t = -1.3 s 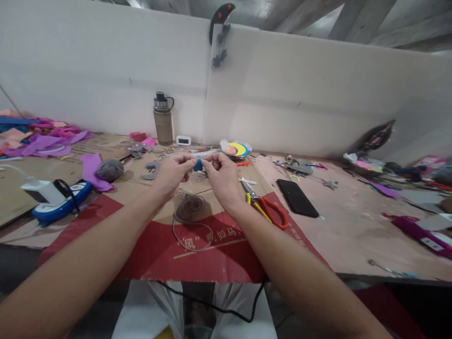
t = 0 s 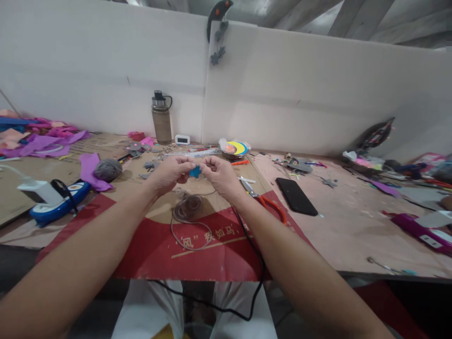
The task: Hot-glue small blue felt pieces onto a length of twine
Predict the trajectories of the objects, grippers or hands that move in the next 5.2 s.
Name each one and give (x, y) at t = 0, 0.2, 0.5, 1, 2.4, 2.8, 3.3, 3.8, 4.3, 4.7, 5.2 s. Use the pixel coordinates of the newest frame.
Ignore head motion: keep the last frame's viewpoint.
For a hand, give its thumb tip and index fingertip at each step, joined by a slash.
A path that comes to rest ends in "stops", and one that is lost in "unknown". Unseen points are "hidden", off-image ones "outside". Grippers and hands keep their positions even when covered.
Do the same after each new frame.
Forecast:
small blue felt star: (195, 171) (195, 172) (194, 173) (197, 175) (199, 178) (201, 179) (200, 174) (198, 175) (189, 163) (161, 143) (138, 136)
left hand: (199, 166)/(194, 169) (199, 166)/(194, 171) (198, 168)/(194, 170) (199, 169)/(195, 172) (203, 174)/(200, 176) (200, 177)/(201, 177) (201, 172)/(198, 172) (198, 171)/(199, 173) (188, 158)/(185, 159) (156, 142)/(153, 141) (134, 135)/(131, 135)
right hand: (198, 164)/(201, 168) (197, 164)/(203, 170) (198, 166)/(200, 171) (199, 167)/(204, 173) (200, 171)/(205, 178) (201, 174)/(203, 178) (205, 168)/(205, 168) (202, 168)/(203, 170) (201, 173)/(199, 178) (200, 165)/(199, 171) (211, 166)/(203, 174)

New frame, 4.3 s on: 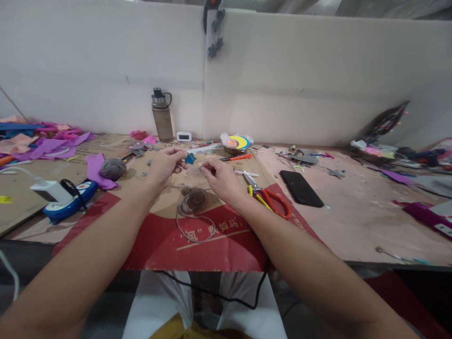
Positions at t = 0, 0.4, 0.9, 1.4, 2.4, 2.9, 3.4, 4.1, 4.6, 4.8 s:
small blue felt star: (190, 159) (162, 140) (139, 134) (170, 138) (179, 147) (182, 149) stops
blue hot glue gun: hidden hidden (224, 182) (220, 170) (210, 147) (208, 150) stops
left hand: (189, 154)/(186, 155) (157, 139)/(154, 138) (135, 134)/(132, 133) (166, 135)/(164, 136) (176, 144)/(175, 146) (179, 144)/(179, 148) stops
right hand: (203, 168)/(201, 173) (201, 160)/(200, 166) (211, 159)/(204, 168) (225, 180)/(224, 180) (203, 159)/(204, 155) (201, 163)/(200, 159) stops

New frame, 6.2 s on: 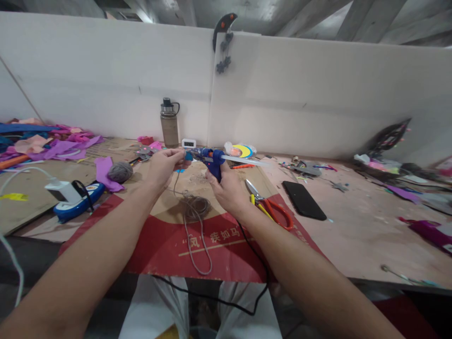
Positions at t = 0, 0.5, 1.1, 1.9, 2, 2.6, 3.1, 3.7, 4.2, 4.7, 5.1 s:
small blue felt star: (189, 155) (189, 156) (189, 156) (189, 156) (188, 155) (183, 152) (190, 156) (202, 161) (201, 165) (203, 167) (207, 167)
blue hot glue gun: (213, 159) (213, 159) (213, 159) (213, 159) (213, 158) (225, 163) (223, 177) (235, 179) hidden hidden hidden
left hand: (187, 151)/(186, 154) (187, 151)/(186, 154) (188, 152)/(187, 154) (188, 151)/(186, 154) (187, 151)/(185, 153) (181, 149)/(180, 151) (187, 154)/(188, 156) (198, 161)/(198, 161) (199, 161)/(199, 163) (203, 163)/(201, 164) (203, 160)/(205, 164)
right hand: (207, 172)/(207, 164) (208, 172)/(207, 164) (208, 172)/(207, 164) (208, 172)/(207, 165) (208, 172)/(208, 165) (219, 166)/(220, 171) (223, 175)/(231, 182) (205, 164)/(209, 164) (205, 163)/(206, 168) (206, 162)/(208, 160) (210, 164)/(209, 166)

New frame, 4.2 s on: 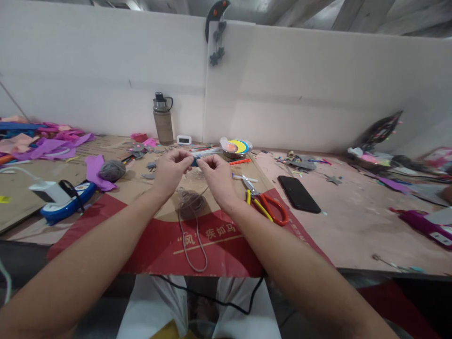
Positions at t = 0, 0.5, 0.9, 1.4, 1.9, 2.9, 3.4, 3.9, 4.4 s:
small blue felt star: (195, 162) (197, 164) (201, 164) (198, 169) (198, 169) (198, 168) (198, 167) (200, 168) (202, 170)
left hand: (193, 158)/(193, 160) (197, 160)/(194, 161) (197, 156)/(199, 160) (200, 160)/(197, 167) (200, 162)/(198, 166) (201, 162)/(197, 168) (197, 161)/(198, 166) (201, 164)/(200, 169) (202, 166)/(200, 170)
right hand: (198, 159)/(200, 165) (200, 159)/(201, 157) (204, 160)/(203, 163) (200, 163)/(200, 167) (200, 164)/(200, 164) (202, 164)/(203, 164) (202, 164)/(202, 166) (204, 166)/(206, 170) (206, 166)/(207, 170)

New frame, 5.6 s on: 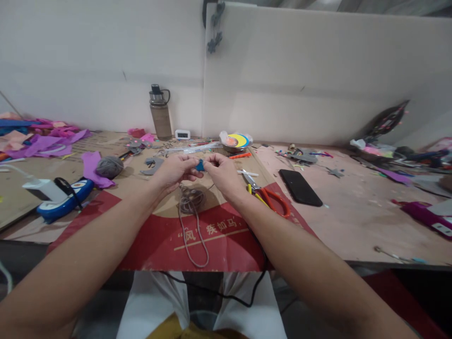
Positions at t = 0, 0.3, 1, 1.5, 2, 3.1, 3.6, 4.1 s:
small blue felt star: (200, 166) (194, 160) (159, 142) (166, 141) (171, 142) (179, 147) (180, 148) (182, 149)
blue hot glue gun: hidden hidden (212, 170) (217, 170) (221, 169) (212, 146) stops
left hand: (200, 161)/(200, 165) (194, 156)/(193, 159) (156, 141)/(156, 140) (163, 137)/(164, 138) (167, 138)/(167, 140) (177, 143)/(176, 146) (179, 144)/(178, 148) (180, 144)/(180, 148)

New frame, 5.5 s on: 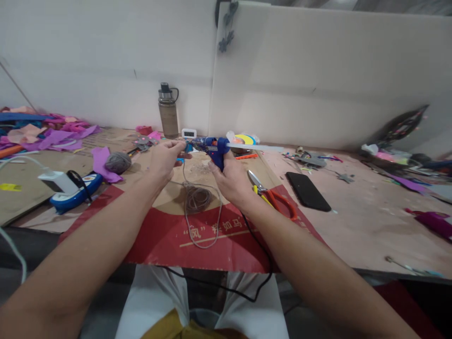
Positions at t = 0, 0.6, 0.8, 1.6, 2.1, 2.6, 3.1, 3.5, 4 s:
blue hot glue gun: (217, 149) (216, 148) (216, 148) (216, 150) (216, 150) (215, 150) (229, 146) (225, 169) (233, 168)
right hand: (210, 161)/(210, 147) (211, 162)/(209, 147) (211, 162)/(210, 146) (211, 163)/(210, 147) (212, 163)/(211, 150) (212, 163)/(210, 154) (220, 155)/(218, 158) (224, 162)/(233, 167) (196, 157)/(205, 150)

